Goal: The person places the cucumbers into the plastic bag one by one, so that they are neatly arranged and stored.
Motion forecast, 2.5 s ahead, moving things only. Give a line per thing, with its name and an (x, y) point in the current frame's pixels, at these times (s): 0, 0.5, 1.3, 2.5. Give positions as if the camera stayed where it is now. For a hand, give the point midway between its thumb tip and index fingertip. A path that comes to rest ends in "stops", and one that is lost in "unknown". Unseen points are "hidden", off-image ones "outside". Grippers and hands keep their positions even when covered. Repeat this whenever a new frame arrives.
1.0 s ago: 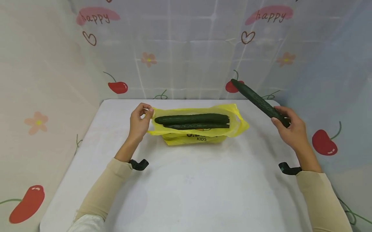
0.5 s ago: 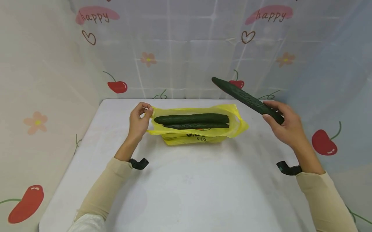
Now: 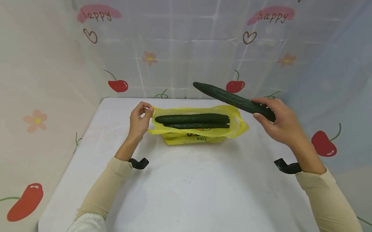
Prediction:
dark green cucumber: (234, 100) (210, 113) (193, 121) (189, 119)
right hand: (256, 109) (232, 117) (209, 122) (211, 119)

